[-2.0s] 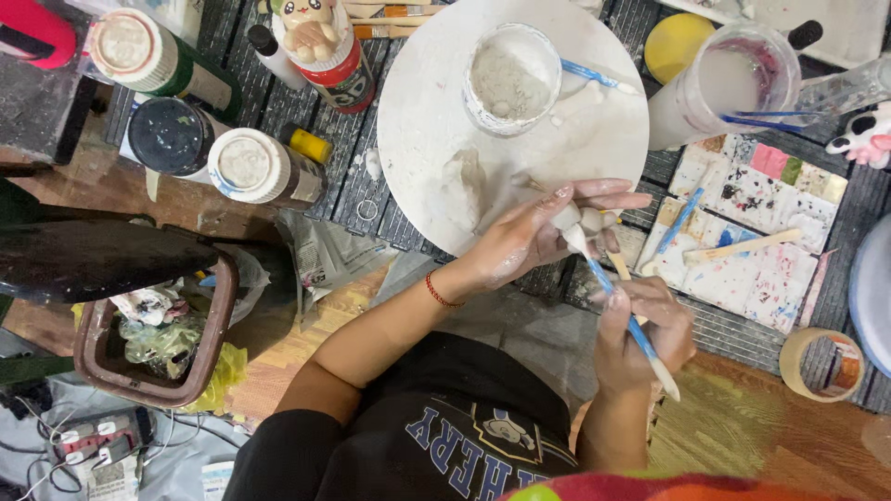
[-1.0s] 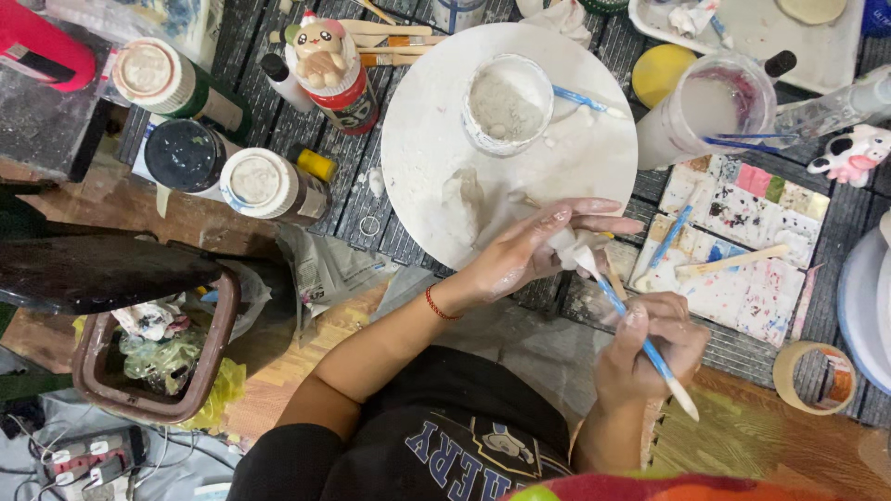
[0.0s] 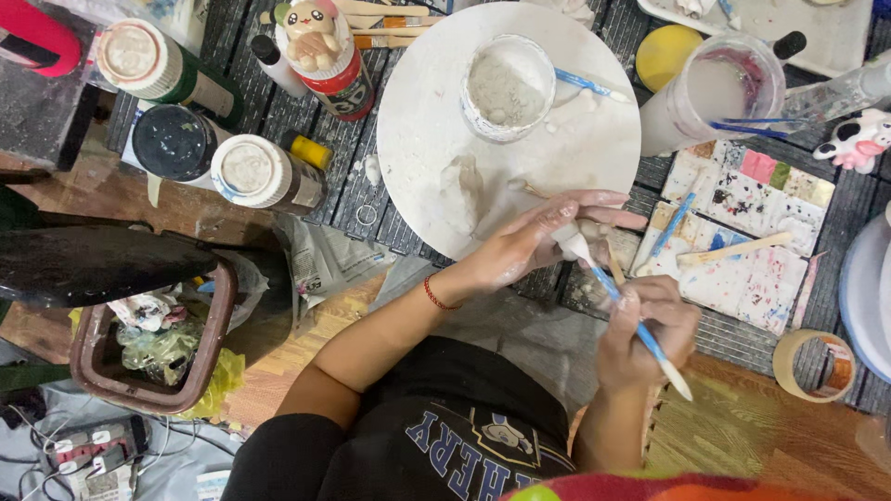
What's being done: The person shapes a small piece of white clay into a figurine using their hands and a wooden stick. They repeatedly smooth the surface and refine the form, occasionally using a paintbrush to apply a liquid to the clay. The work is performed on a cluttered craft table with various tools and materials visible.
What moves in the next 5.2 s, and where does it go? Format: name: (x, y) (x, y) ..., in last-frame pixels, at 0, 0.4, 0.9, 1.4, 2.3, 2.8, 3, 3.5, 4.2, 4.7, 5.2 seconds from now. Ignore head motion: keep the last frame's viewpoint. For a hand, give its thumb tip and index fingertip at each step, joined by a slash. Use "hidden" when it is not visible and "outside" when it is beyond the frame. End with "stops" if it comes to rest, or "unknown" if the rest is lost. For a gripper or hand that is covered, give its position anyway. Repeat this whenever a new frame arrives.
small white clay figurine: (575, 235) (578, 227) (579, 226) (561, 250) (574, 262) (579, 274) (577, 273) (574, 270) (594, 286) (600, 269) (598, 252)
blue double-ended sculpting tool with white tips: (628, 313) (608, 311) (605, 326) (675, 321) (691, 311) (700, 290) (700, 290) (662, 311) (658, 319) (664, 321) (651, 302)
left hand: (573, 204)/(631, 196) (565, 202)/(618, 198) (563, 197)/(617, 198) (564, 197)/(621, 212) (566, 228)/(620, 210) (586, 249)/(627, 224) (577, 244)/(616, 222) (565, 238)/(622, 208) (588, 334)/(625, 251) (560, 244)/(627, 229) (571, 230)/(624, 228)
right hand: (632, 299)/(644, 314) (611, 302)/(623, 314) (608, 305)/(617, 320) (686, 304)/(696, 314) (674, 277)/(686, 300) (675, 260)/(687, 285) (671, 259)/(681, 283) (584, 313)/(636, 307) (582, 298)/(632, 331) (590, 286)/(643, 323) (581, 263)/(631, 285)

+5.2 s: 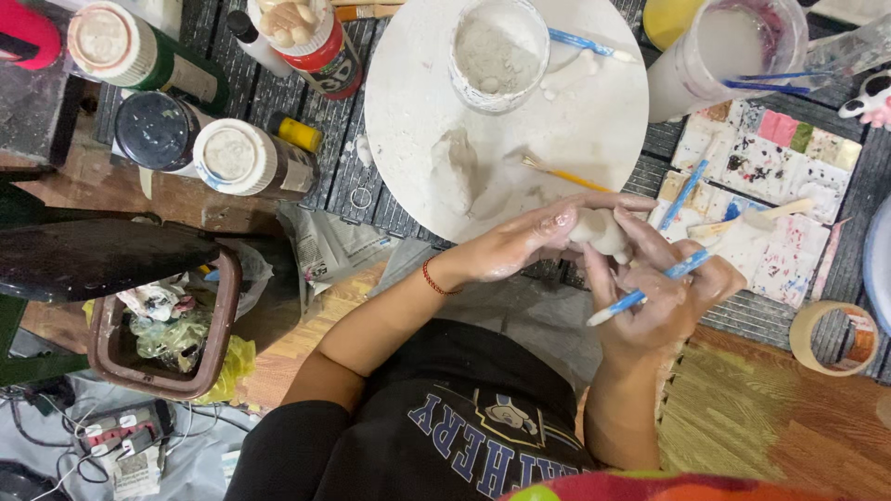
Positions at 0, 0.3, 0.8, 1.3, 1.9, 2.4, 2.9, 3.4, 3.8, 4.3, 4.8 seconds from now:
small white clay figurine: (599, 231) (594, 215) (594, 219) (597, 222) (600, 226) (603, 223) (597, 229) (602, 235) (603, 234) (590, 224) (621, 212)
blue double-ended sculpting tool with white tips: (657, 283) (695, 293) (675, 331) (651, 336) (662, 339) (655, 339) (698, 335) (701, 344) (701, 342) (654, 269) (669, 259)
left hand: (568, 209)/(628, 203) (558, 193)/(625, 218) (565, 205)/(631, 196) (568, 225)/(630, 195) (576, 225)/(639, 201) (579, 225)/(634, 195) (575, 207)/(637, 196) (583, 233)/(640, 210) (586, 229)/(636, 206) (573, 237)/(605, 164) (549, 242)/(578, 162)
right hand: (581, 243)/(635, 266) (654, 307)/(666, 271) (684, 320)/(707, 310) (652, 313)/(677, 317) (661, 312)/(685, 318) (657, 314)/(675, 322) (683, 313)/(708, 314) (679, 318)/(703, 324) (683, 314)/(708, 326) (568, 243)/(629, 265) (603, 230)/(653, 246)

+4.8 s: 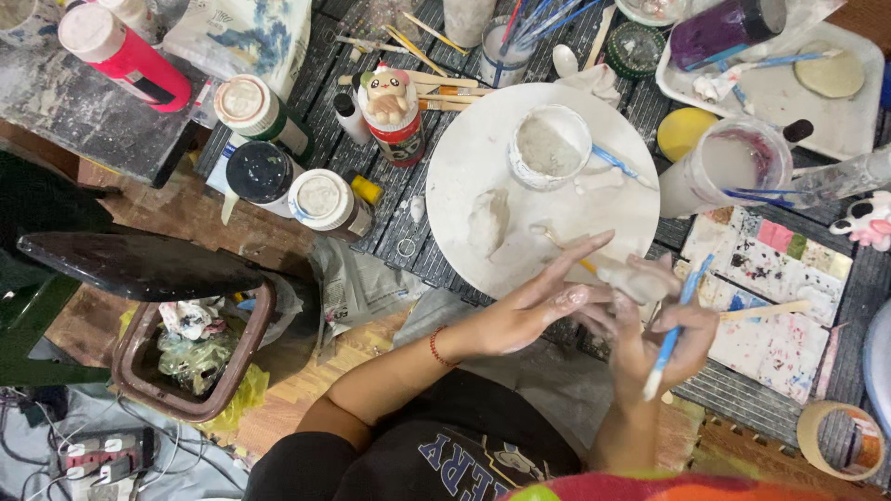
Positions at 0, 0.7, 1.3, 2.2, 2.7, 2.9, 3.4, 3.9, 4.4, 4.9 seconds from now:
small white clay figurine: (638, 281) (592, 261) (580, 256) (561, 247) (559, 255) (560, 256) (562, 257) (564, 257) (561, 255) (567, 265)
blue double-ended sculpting tool with white tips: (677, 323) (631, 290) (619, 283) (623, 285) (612, 282) (619, 279) (621, 282) (621, 284) (613, 284) (632, 265)
left hand: (579, 295)/(604, 238) (577, 300)/(601, 228) (572, 283)/(596, 233) (559, 274)/(571, 218) (557, 283)/(571, 223) (558, 283)/(573, 223) (558, 281)/(575, 224) (559, 281)/(574, 225) (559, 280)/(573, 223) (565, 292)/(574, 231)
right hand: (623, 294)/(663, 312) (586, 280)/(617, 293) (573, 271)/(607, 284) (584, 276)/(609, 281) (575, 269)/(601, 280) (581, 263)/(607, 282) (584, 256)/(607, 284) (588, 256)/(606, 288) (587, 258)/(600, 285) (610, 255)/(619, 262)

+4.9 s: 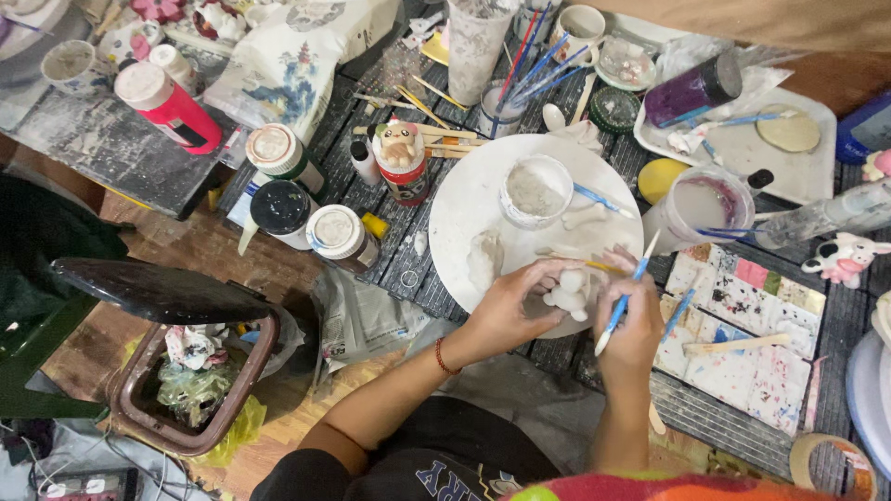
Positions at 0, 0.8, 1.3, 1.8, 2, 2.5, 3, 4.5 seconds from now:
small white clay figurine: (567, 294) (577, 296) (580, 300) (575, 310) (571, 315) (577, 324) (584, 333) (583, 335)
blue double-ended sculpting tool with white tips: (626, 294) (670, 364) (670, 352) (676, 360) (674, 358) (670, 373) (688, 372) (637, 362)
left hand: (565, 319)/(572, 261) (569, 322)/(580, 268) (568, 324)/(583, 274) (570, 334)/(592, 285) (558, 345)/(585, 293) (575, 376)/(567, 301) (580, 364)/(594, 301) (571, 366)/(588, 358)
right hand: (606, 284)/(614, 291) (672, 355)/(663, 352) (689, 350)/(666, 354) (704, 356)/(679, 355) (702, 358)/(672, 356) (695, 367)/(672, 371) (705, 365)/(689, 364) (559, 376)/(620, 355)

